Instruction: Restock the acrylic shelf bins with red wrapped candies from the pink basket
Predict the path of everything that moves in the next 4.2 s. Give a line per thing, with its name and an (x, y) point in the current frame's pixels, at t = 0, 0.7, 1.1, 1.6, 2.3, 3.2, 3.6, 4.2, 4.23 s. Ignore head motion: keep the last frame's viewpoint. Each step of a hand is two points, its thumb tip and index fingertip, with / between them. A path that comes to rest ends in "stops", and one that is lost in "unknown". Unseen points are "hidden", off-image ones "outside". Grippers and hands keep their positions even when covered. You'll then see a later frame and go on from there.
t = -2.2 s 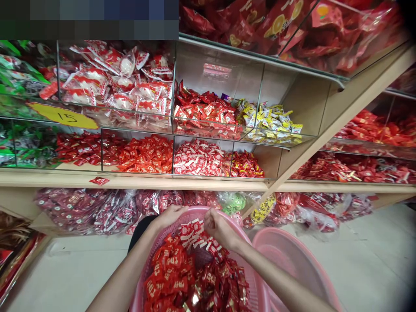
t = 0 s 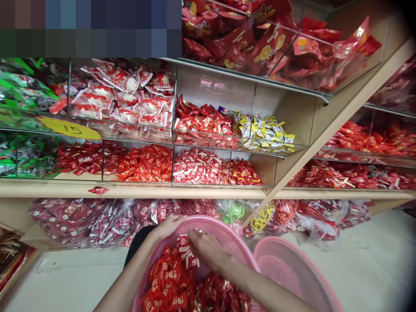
right hand: (198, 241)/(190, 244) (193, 179)/(194, 171) (199, 179)/(199, 172) (210, 261)/(202, 255) (205, 264)/(199, 255) (200, 172)/(197, 168) (199, 172)/(199, 166) (204, 258)/(198, 252) (204, 259)/(198, 252)

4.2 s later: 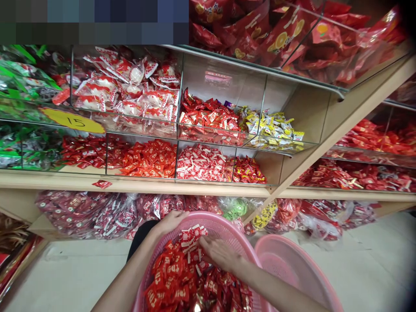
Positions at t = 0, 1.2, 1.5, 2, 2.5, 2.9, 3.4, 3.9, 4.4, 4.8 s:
pink perforated basket of candies: (202, 270) (204, 264) (202, 270) (202, 274) (202, 270) (203, 263) (203, 261) (204, 265) stops
red and white wrapped candy: hidden hidden hidden hidden hidden hidden hidden (210, 167) (212, 197) (220, 236)
right hand: (206, 254)/(200, 248) (198, 171)/(198, 165) (202, 171)/(203, 165) (218, 253)/(212, 247) (212, 255)/(204, 247) (208, 177)/(207, 172) (203, 171)/(206, 166) (203, 172)/(207, 168) (217, 201)/(221, 195) (222, 239)/(222, 234)

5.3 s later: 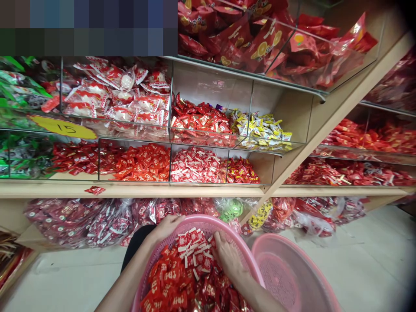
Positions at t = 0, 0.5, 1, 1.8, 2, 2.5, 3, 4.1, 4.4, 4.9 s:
right hand: (219, 248)/(214, 234) (216, 249)/(214, 234) (203, 185)/(202, 178) (193, 178)/(196, 168) (194, 178)/(197, 167) (194, 178)/(199, 171) unknown

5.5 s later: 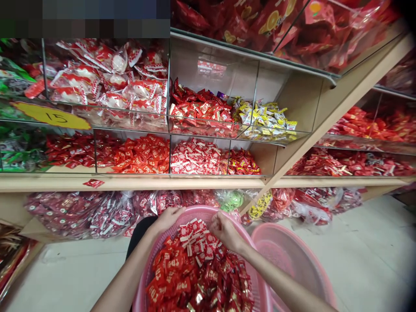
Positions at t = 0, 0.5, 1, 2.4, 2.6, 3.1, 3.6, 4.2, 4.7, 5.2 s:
pink perforated basket of candies: (202, 267) (200, 263) (202, 257) (201, 260) (200, 261) (201, 259) (202, 255) (202, 258) (201, 266) (200, 264)
red and white wrapped candy: hidden hidden hidden (213, 212) (213, 227) hidden hidden hidden hidden hidden
red and white wrapped candy: hidden hidden hidden hidden hidden hidden hidden (193, 157) (215, 220) (208, 228)
right hand: (211, 227)/(214, 225) (215, 233)/(212, 230) (209, 169)/(202, 160) (213, 215)/(212, 207) (214, 228)/(212, 222) (214, 231)/(211, 224) (192, 173)/(189, 166) (196, 163)/(191, 154) (213, 227)/(212, 224) (211, 232)/(207, 232)

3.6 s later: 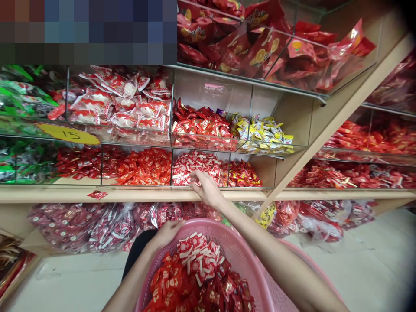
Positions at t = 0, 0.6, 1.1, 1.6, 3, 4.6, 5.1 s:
pink perforated basket of candies: (203, 274) (203, 277) (202, 286) (201, 283) (202, 281) (200, 278) (202, 276)
red and white wrapped candy: hidden (194, 170) (216, 234) (209, 243) hidden hidden hidden
right hand: (193, 185)/(190, 178) (196, 175)/(192, 167) (214, 242)/(213, 238) (212, 248)/(208, 247) (197, 187)/(198, 182) (223, 260)/(216, 257) (181, 181)/(186, 175)

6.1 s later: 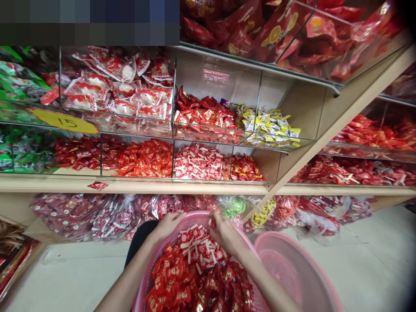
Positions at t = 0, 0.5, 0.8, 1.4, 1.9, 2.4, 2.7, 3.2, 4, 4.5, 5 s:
pink perforated basket of candies: (201, 270) (201, 270) (202, 266) (203, 262) (203, 263) (201, 269) (201, 269) (202, 264) (204, 260) (204, 262) (204, 269)
red and white wrapped candy: hidden hidden hidden hidden hidden (204, 219) (215, 235) hidden hidden hidden hidden
right hand: (213, 228)/(210, 220) (213, 234)/(209, 219) (211, 229)/(210, 218) (178, 171)/(184, 165) (178, 172)/(185, 163) (207, 225)/(206, 223) (218, 245)/(216, 241) (207, 217)/(208, 219) (180, 172)/(188, 166) (184, 173)/(189, 166) (184, 171)/(190, 165)

